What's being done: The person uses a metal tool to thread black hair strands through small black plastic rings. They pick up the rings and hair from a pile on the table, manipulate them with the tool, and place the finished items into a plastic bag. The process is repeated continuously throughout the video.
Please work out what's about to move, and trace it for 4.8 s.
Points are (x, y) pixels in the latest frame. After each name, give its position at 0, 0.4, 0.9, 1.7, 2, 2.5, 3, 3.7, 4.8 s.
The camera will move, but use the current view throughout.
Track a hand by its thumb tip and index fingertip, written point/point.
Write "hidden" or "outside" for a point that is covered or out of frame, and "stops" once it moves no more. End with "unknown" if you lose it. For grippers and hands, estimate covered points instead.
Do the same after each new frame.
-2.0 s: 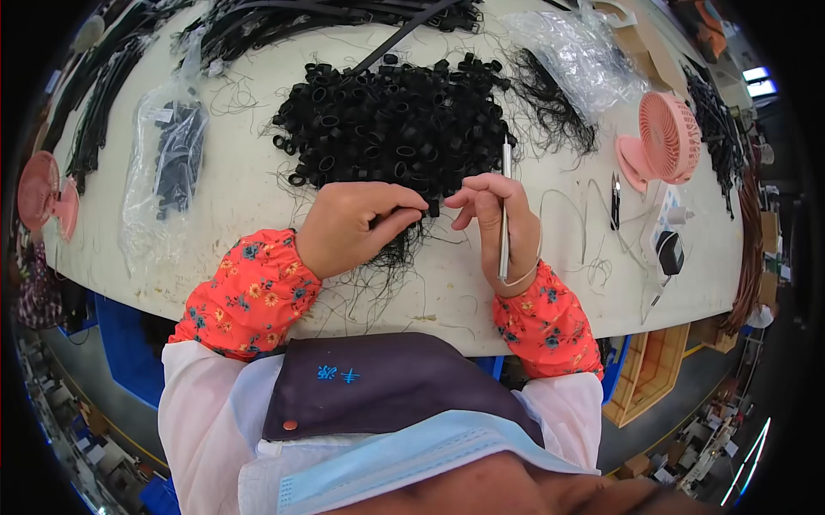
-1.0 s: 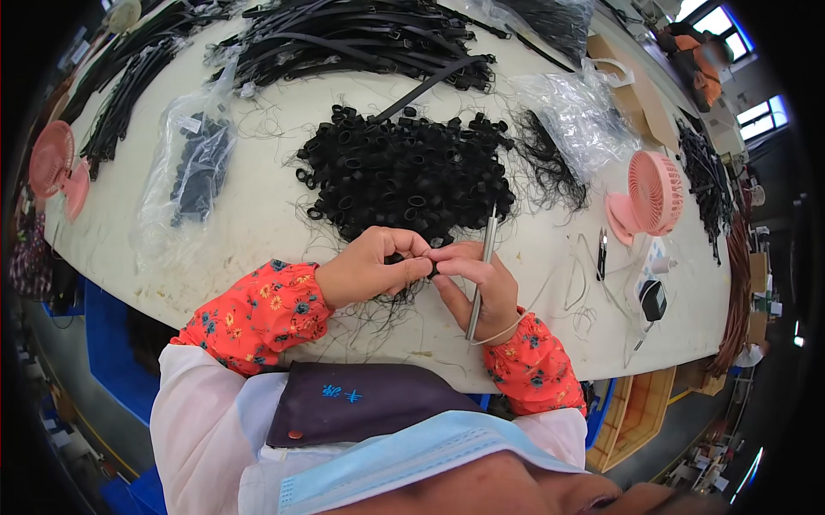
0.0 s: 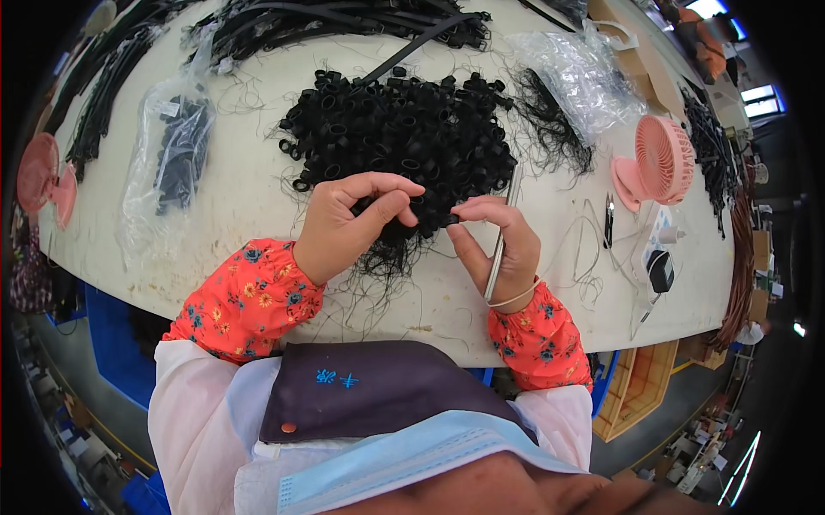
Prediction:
metal pen-shaped tool: (501, 237) (488, 237) (477, 244) (499, 233) (499, 233) (501, 237) (469, 247) (471, 242) (500, 238)
small black ring: (454, 219) (432, 229) (427, 238) (414, 230) (414, 230) (414, 229) hidden hidden hidden
small black ring: hidden hidden hidden hidden hidden hidden (434, 226) (421, 234) (414, 233)
left hand: (399, 199)/(412, 189) (421, 239)/(435, 217) (422, 229)/(424, 227) (413, 215)/(411, 216) (412, 214)/(412, 217) (412, 213)/(412, 215) (420, 233)/(431, 215) (415, 218)/(416, 218) (413, 216)/(411, 213)
right hand: (455, 227)/(468, 211) (445, 238)/(453, 222) (436, 246)/(440, 230) (485, 233)/(459, 223) (485, 233)/(459, 223) (473, 239)/(463, 222) (450, 236)/(451, 220) (446, 237)/(451, 212) (470, 233)/(460, 222)

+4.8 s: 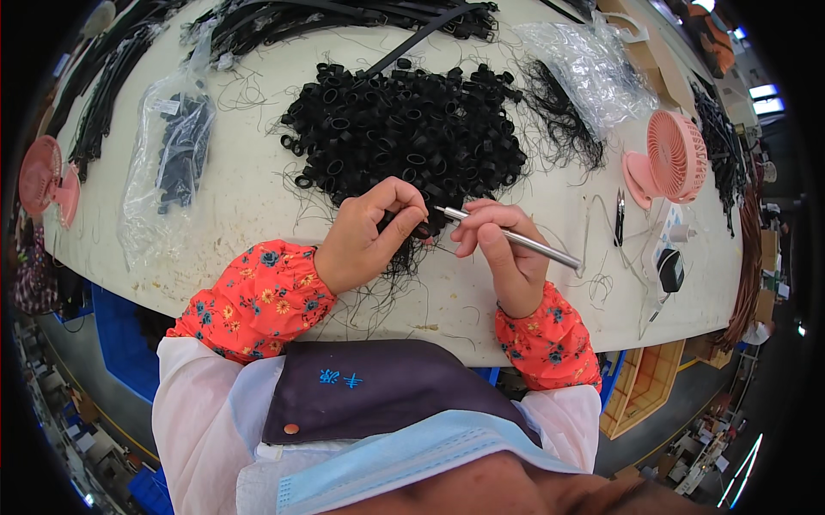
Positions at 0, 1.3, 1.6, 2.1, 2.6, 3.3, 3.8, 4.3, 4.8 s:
metal pen-shaped tool: (509, 237) (491, 225) (522, 234) (519, 231) (477, 234) (468, 235) (481, 234) stops
small black ring: (420, 230) (428, 210) (428, 208) (430, 211) hidden hidden hidden hidden hidden
left hand: (419, 213)/(418, 210) (426, 223)/(421, 213) (423, 215)/(416, 211) (423, 215)/(417, 214) (425, 230)/(427, 220) (425, 214)/(425, 220) (433, 229)/(430, 214) (428, 223)/(429, 213) (425, 220)/(426, 219)
right hand: (478, 232)/(468, 220) (467, 225)/(468, 196) (505, 225)/(484, 215) (502, 223)/(479, 216) (442, 240)/(449, 214) (441, 238)/(444, 213) (454, 230)/(459, 209) (458, 227)/(465, 207) (448, 234)/(456, 208)

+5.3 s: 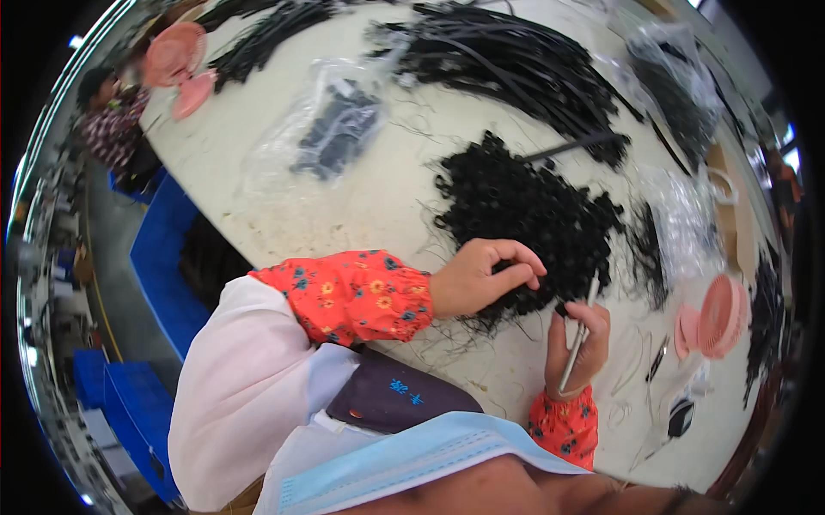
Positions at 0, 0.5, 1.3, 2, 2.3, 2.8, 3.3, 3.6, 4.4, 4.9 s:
metal pen-shaped tool: (579, 336) (617, 344) (624, 322) (602, 347) stops
clear plastic bag of black rings: (322, 131) (322, 131) (322, 131) (322, 131) (322, 131) (322, 131) (324, 48) (331, 82) (281, 29) (295, 105)
small black ring: (561, 309) (612, 304) (602, 306) (593, 308) stops
left hand: (531, 273)/(540, 273) (505, 225)/(515, 236) (502, 280)/(506, 298) (306, 176)/(312, 178) (331, 125)/(337, 109) (334, 210)/(339, 177) (299, 6)/outside outside outside (339, 162)/(322, 162)
right hand: (561, 317)/(574, 307) (603, 309)/(620, 302) (603, 304)/(619, 294) (584, 310)/(602, 304) stops

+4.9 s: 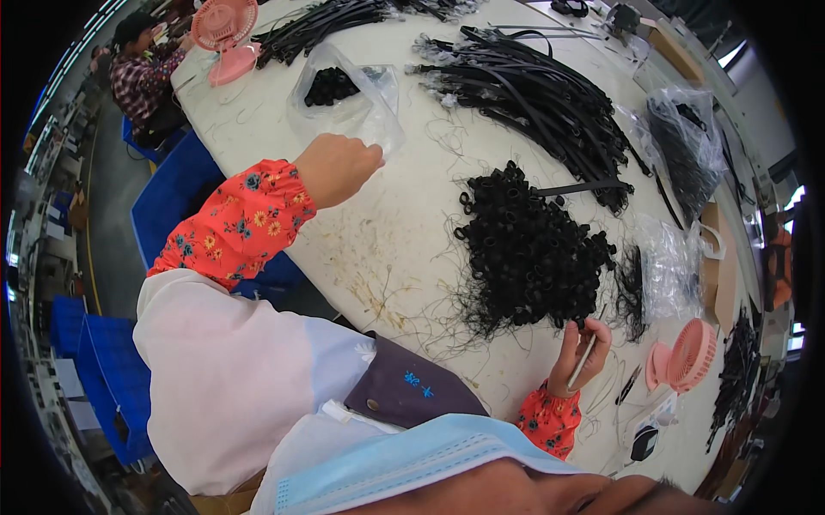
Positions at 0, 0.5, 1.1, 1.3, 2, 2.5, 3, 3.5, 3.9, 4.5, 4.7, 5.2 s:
metal pen-shaped tool: (584, 355) (584, 356) (584, 356) (582, 355) (568, 345) (559, 345) (533, 345) (559, 347) (575, 342) (532, 336) stops
clear plastic bag of black rings: (346, 100) (355, 133) (363, 147) (367, 154) stops
pile of black rings: (532, 251) (532, 251) (532, 251) (532, 251) (532, 251) (532, 251) (532, 251) (542, 249) (554, 233) stops
small black ring: (579, 323) (579, 323) (579, 323) (578, 322) (552, 321) (540, 321) (517, 317) (548, 321) (562, 315) (517, 312) stops
left hand: (378, 162)/(362, 159) (382, 206)/(387, 187) (428, 210)/(424, 176) (426, 239)/(423, 201) (460, 301)/(481, 278) (524, 319)/(527, 314) (505, 313)/(507, 307) (519, 263)/(538, 223) (544, 251)/(564, 228) (512, 311)/(508, 311) (509, 312)/(504, 309) (500, 307)/(506, 306)

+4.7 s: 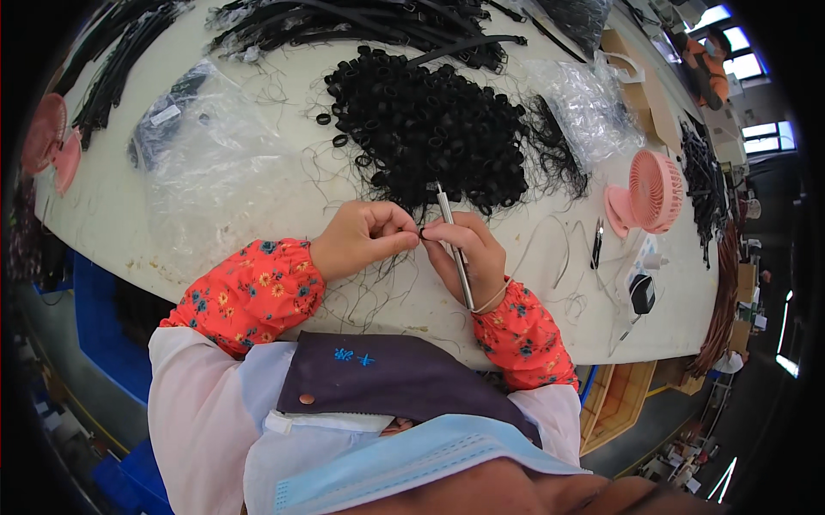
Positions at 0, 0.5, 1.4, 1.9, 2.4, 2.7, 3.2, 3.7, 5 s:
metal pen-shaped tool: (455, 248) (455, 249) (464, 251) (467, 249) (497, 237) (494, 238) (462, 228) (453, 228) (454, 230)
clear plastic bag of black rings: (206, 154) (206, 154) (206, 154) (206, 154) (206, 154) (206, 154) (206, 154) (206, 154) (179, 156)
left hand: (414, 238)/(409, 237) (402, 237)/(407, 234) (421, 242)/(412, 245) (419, 247)/(414, 234) (409, 223)/(407, 226) (409, 225)/(407, 228) (387, 206)/(386, 200) (364, 223)/(361, 220) (146, 186)/(144, 134)
right hand: (430, 241)/(431, 230) (425, 247)/(430, 232) (432, 245)/(440, 233) (435, 244)/(442, 229) (475, 232)/(456, 225) (471, 232)/(451, 227) (445, 217)/(440, 201) (439, 218)/(433, 209) (442, 216)/(435, 210)

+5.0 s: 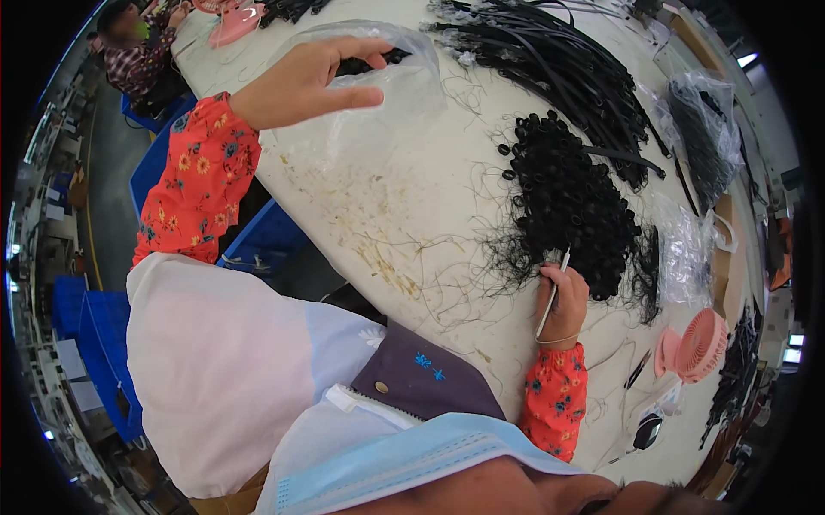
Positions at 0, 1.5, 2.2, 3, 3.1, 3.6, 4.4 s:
metal pen-shaped tool: (552, 295) (562, 301) (562, 297) (562, 326) (563, 319) (562, 320) (575, 314)
clear plastic bag of black rings: (367, 93) (370, 114) stops
left hand: (369, 92)/(385, 53) (514, 245)/(528, 233) (504, 185)/(512, 179) (550, 296)/(537, 288) (550, 286)/(542, 281) (540, 291)/(544, 285) (532, 252)/(539, 241)
right hand: (548, 279)/(549, 271) (560, 290)/(563, 277) (564, 289)/(562, 281) (534, 309)/(558, 310) (539, 303)/(559, 306) (544, 302)/(555, 297) (558, 301)/(572, 290)

